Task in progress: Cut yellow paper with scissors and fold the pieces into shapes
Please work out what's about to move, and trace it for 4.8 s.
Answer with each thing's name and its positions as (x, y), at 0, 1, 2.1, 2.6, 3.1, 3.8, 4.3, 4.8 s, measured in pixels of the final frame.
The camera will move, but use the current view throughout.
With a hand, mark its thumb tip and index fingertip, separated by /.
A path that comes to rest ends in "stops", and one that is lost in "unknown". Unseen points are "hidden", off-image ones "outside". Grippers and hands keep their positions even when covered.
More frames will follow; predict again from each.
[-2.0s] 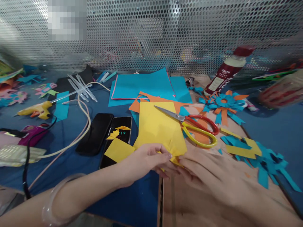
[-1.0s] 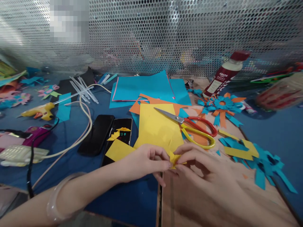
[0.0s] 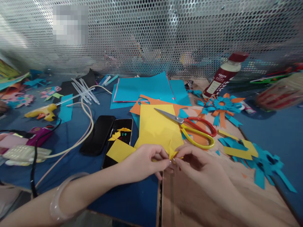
small folded yellow paper piece: (172, 154) (173, 158) (173, 163) (170, 160) (170, 158) (168, 154) (170, 159) (170, 158)
left hand: (172, 163)/(169, 165) (175, 162)/(169, 165) (177, 173)/(174, 173) (175, 167)/(175, 169) (175, 164)/(173, 168) (174, 158)/(174, 161) (175, 164)/(176, 168) (176, 163)/(176, 167)
right hand: (176, 158)/(177, 159) (178, 154)/(174, 145) (175, 162)/(181, 173) (176, 160)/(175, 164) (181, 159)/(176, 161) (184, 171)/(173, 157) (185, 159)/(178, 163) (193, 175)/(172, 159)

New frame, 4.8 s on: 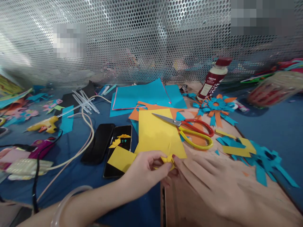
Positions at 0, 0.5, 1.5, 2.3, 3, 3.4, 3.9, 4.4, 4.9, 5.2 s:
left hand: (175, 165)/(176, 169) (174, 163)/(174, 169) (172, 159)/(171, 161) (173, 163)/(173, 168) (173, 159)/(174, 164) (174, 162)/(174, 165) (173, 161)/(169, 170) stops
right hand: (191, 175)/(170, 161) (191, 179)/(170, 159) (185, 160)/(175, 154) (183, 166)/(176, 164) (189, 177)/(174, 161) (189, 161)/(179, 156) (180, 161)/(176, 166) (177, 158)/(177, 166) (176, 158)/(176, 166) (175, 158)/(173, 161)

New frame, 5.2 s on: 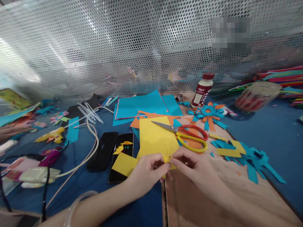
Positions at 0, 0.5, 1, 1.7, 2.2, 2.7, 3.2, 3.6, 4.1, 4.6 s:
small folded yellow paper piece: (168, 160) (169, 161) (169, 162) (166, 161) (170, 162) (170, 162) (170, 168) (173, 168) (170, 169) (170, 172)
left hand: (171, 163)/(167, 173) (172, 165)/(169, 175) (170, 164)/(167, 177) (168, 160)/(164, 172) (170, 163)/(167, 173) (170, 165)/(166, 172) (173, 169)/(170, 175) (173, 169)/(168, 172) (174, 168)/(170, 172) (173, 171)/(171, 173)
right hand: (172, 160)/(171, 163) (174, 162)/(172, 163) (182, 169)/(174, 164) (182, 177)/(171, 162) (176, 160)/(172, 162) (173, 160)/(173, 166) (170, 162)/(173, 171) (174, 159)/(176, 171) (177, 164)/(172, 167) (179, 172)/(172, 171)

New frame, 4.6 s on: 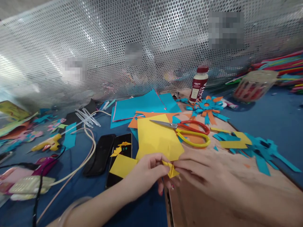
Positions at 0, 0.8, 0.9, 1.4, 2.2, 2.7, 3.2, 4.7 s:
right hand: (181, 168)/(173, 168) (180, 167)/(176, 172) (180, 167)/(175, 171) (182, 168)/(174, 173) (184, 169)/(176, 175) (184, 170)/(176, 176) (184, 169)/(176, 176) (186, 167)/(179, 171)

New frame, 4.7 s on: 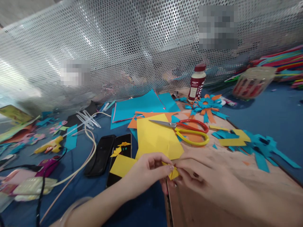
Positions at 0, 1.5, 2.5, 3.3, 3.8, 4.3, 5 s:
small folded yellow paper piece: (173, 172) (170, 168) (170, 169) (172, 169) (172, 168) (174, 168) (172, 165)
left hand: (176, 168)/(176, 170) (173, 161)/(171, 167) (171, 162)/(168, 169) (173, 162)/(171, 168) (172, 164)/(171, 166) (172, 166)/(170, 167) (175, 168)/(170, 163)
right hand: (183, 166)/(177, 169) (179, 165)/(177, 172) (180, 167)/(179, 176) (177, 165)/(178, 170) (176, 163)/(177, 170) (175, 159)/(176, 168) (174, 160)/(175, 166)

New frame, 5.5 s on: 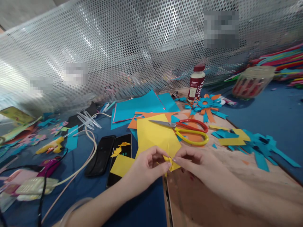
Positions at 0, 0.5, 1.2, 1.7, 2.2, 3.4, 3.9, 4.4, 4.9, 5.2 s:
left hand: (172, 163)/(170, 159) (170, 159)/(171, 159) (171, 160)/(170, 161) (171, 161)/(171, 162) (170, 159)/(173, 163) (171, 164)/(163, 145) (171, 166)/(162, 143) (172, 168)/(163, 142) (170, 165)/(160, 142) (173, 167)/(164, 145)
right hand: (174, 157)/(175, 166) (174, 157)/(175, 166) (177, 162)/(174, 164) (176, 162)/(174, 165) (175, 161)/(176, 164) (174, 159)/(170, 162) (174, 161)/(174, 166) (174, 161)/(173, 167) (173, 159)/(172, 164) (173, 158)/(174, 166)

